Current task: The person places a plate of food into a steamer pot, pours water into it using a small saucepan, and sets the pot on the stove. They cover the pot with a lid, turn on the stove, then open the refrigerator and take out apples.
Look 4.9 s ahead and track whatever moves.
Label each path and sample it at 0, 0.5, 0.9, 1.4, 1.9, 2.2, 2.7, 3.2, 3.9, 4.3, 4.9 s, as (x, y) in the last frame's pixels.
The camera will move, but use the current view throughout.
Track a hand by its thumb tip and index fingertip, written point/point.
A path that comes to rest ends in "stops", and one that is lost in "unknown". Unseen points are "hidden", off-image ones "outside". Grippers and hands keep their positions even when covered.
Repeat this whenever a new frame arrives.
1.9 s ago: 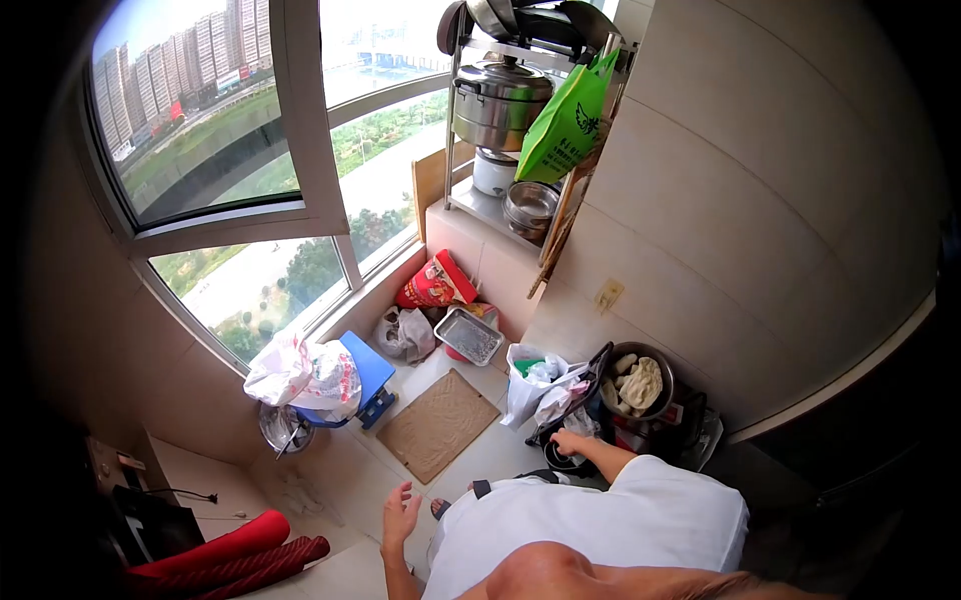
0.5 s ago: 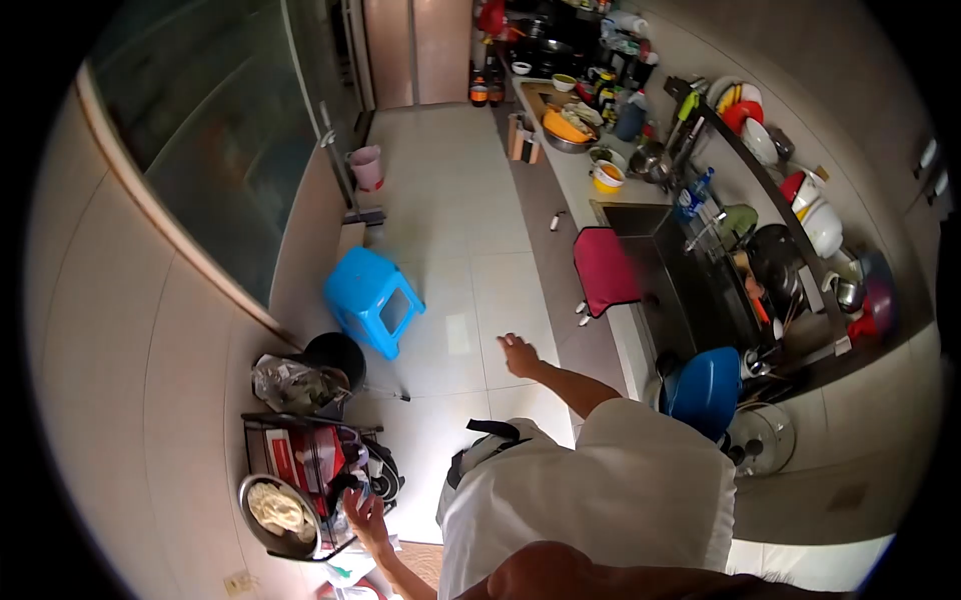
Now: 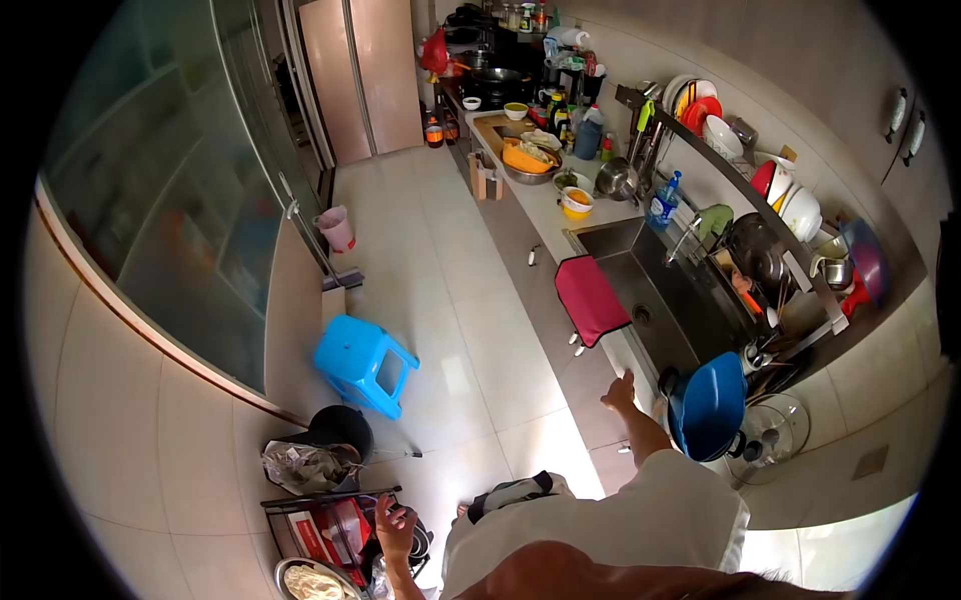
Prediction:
left hand: (414, 516)/(383, 496) (414, 531)/(387, 509) (444, 451)/(428, 427) (487, 263)/(488, 250) (500, 150)/(501, 134) (492, 150)/(506, 136) (463, 100)/(472, 93) (427, 80)/(431, 75) (436, 38)/(440, 35) (444, 23)/(447, 20) (465, 7)/(468, 8)
right hand: (602, 397)/(618, 383) (597, 399)/(602, 405) (600, 407)/(605, 408) (598, 411)/(604, 413) (528, 228)/(528, 234) (513, 148)/(504, 146) (468, 96)/(467, 97) (435, 79)/(435, 81) (471, 42)/(479, 33) (485, 39)/(490, 30) (453, 43)/(461, 42)

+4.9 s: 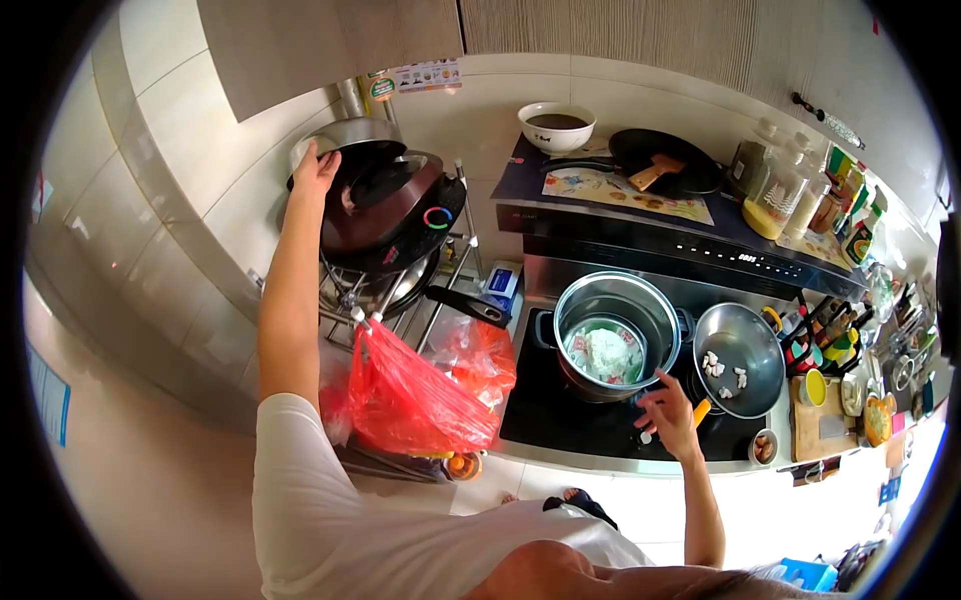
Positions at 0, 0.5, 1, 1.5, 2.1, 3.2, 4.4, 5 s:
stainless steel pot lid: (345, 141) (338, 130) (407, 267) (712, 418) (765, 428) (614, 321) (642, 345) (642, 345)
left hand: (311, 142)/(320, 144) (300, 158)/(304, 156) (364, 398)/(359, 368) (645, 510)/(664, 499) (683, 476)/(708, 460) (570, 411)/(574, 386) (706, 463)/(668, 471) outside
right hand: (649, 404)/(657, 374) (631, 430)/(629, 406) (666, 418)/(665, 389) (722, 453)/(746, 410) (770, 453)/(796, 436) (619, 300)/(615, 288) (689, 450)/(700, 426) (673, 576)/(673, 565)

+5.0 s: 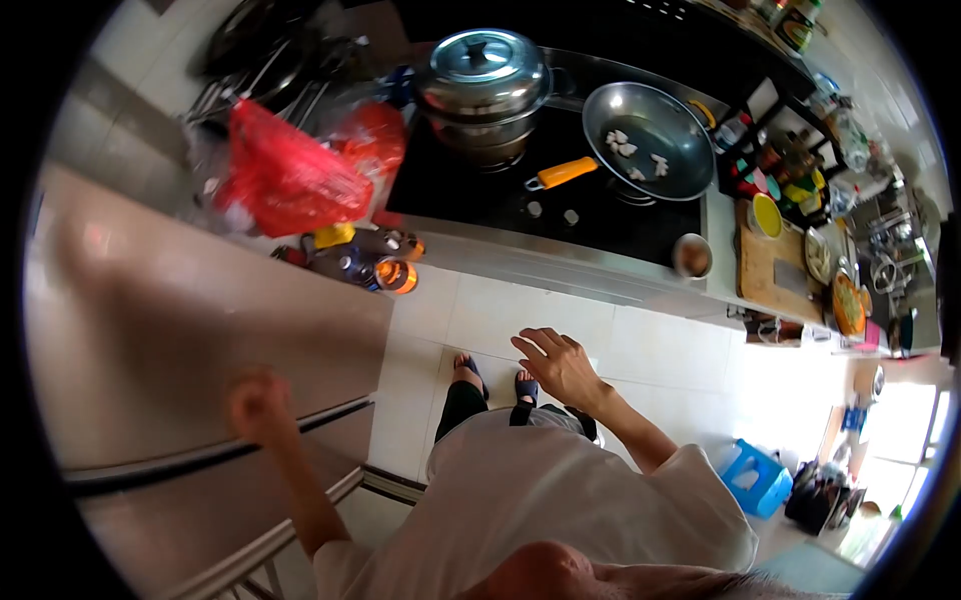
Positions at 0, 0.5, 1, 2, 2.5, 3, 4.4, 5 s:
rose-gold refrigerator door with shelves: (203, 330) (160, 333) (175, 333) (250, 296) (287, 143) (212, 191) stops
left hand: (258, 391)/(269, 382) (157, 442)/(146, 444) (159, 443)/(153, 436) (379, 474)/(363, 461) (289, 456)/(267, 458) (154, 470)/(147, 475) (145, 463)/(142, 462) (146, 458)/(140, 457)
right hand: (526, 362)/(519, 340) (453, 452)/(444, 432) (442, 513)/(440, 499) (363, 391)/(354, 366) (430, 235)/(420, 227) (362, 367)/(368, 391) (105, 360)/(97, 350) (126, 413)/(109, 395)

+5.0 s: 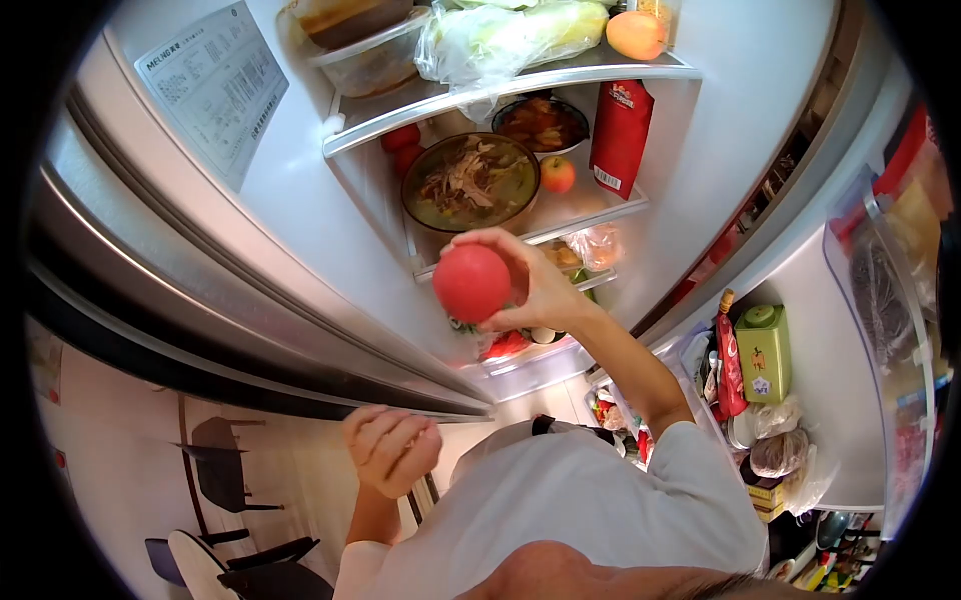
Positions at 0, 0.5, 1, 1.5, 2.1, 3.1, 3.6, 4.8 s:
red tomato-like fruit: (471, 282) (440, 428) (440, 409) (437, 403) (435, 407) (483, 331) (471, 341) (470, 353)
red tomato-like fruit: (399, 138) (399, 138) hidden hidden (424, 138) (538, 391) (497, 393) (485, 411)
red tomato-like fruit: (405, 159) (405, 159) (405, 159) (405, 159) (405, 159) (405, 159) (405, 159) (522, 290)
left hand: (432, 420)/(438, 427) (435, 426)/(429, 423) (429, 413)/(431, 401) (428, 411)/(427, 397) (421, 413)/(420, 401) (470, 337)/(508, 327) (464, 348)/(496, 336) (453, 359)/(491, 348)
right hand: (485, 331)/(459, 243) (461, 412)/(421, 364) (396, 154)/(387, 132) (394, 155)/(394, 137) (423, 118)/(408, 116) (534, 428)/(536, 345) (468, 239)/(463, 194) (561, 258)/(506, 252)

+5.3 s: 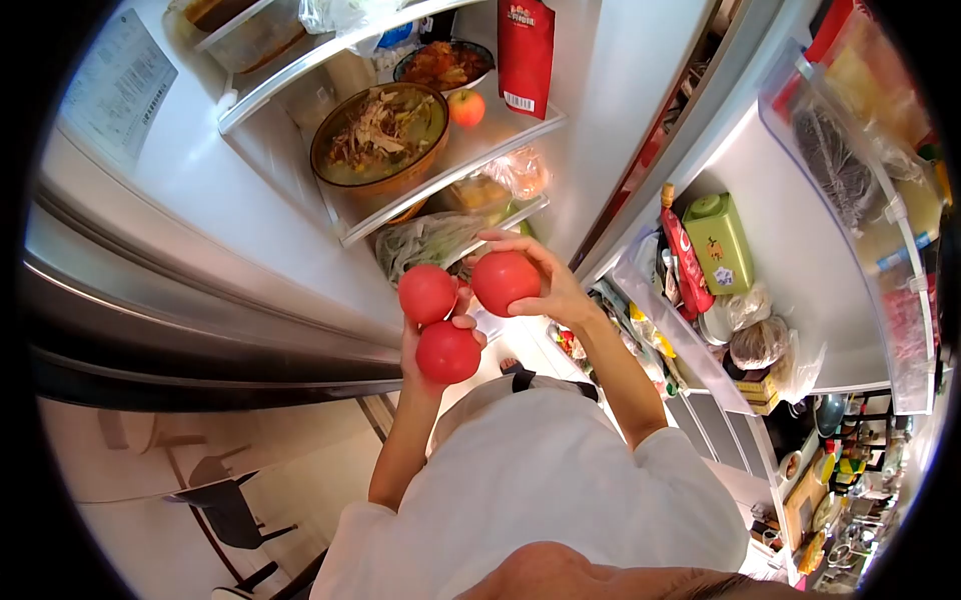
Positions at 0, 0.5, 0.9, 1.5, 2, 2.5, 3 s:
red tomato-like fruit: (426, 294) (440, 285) (410, 141) hidden hidden hidden hidden
red tomato-like fruit: (447, 352) (454, 345) (453, 185) hidden hidden hidden hidden
red tomato-like fruit: (505, 282) (536, 272) (531, 253) (568, 275) (586, 303) (602, 404) (667, 472)
left hand: (416, 297)/(453, 283) (426, 289)/(462, 276) (387, 154)/(436, 127) (304, 64)/(315, 66) (325, 79)/(326, 78) (372, 58)/(366, 47) (714, 378)/(730, 383)
right hand: (510, 310)/(493, 241) (570, 237)/(523, 238) (564, 224)/(525, 227) (591, 252)/(565, 244) (603, 287)/(584, 276) (629, 393)/(610, 379) (695, 477)/(680, 465)

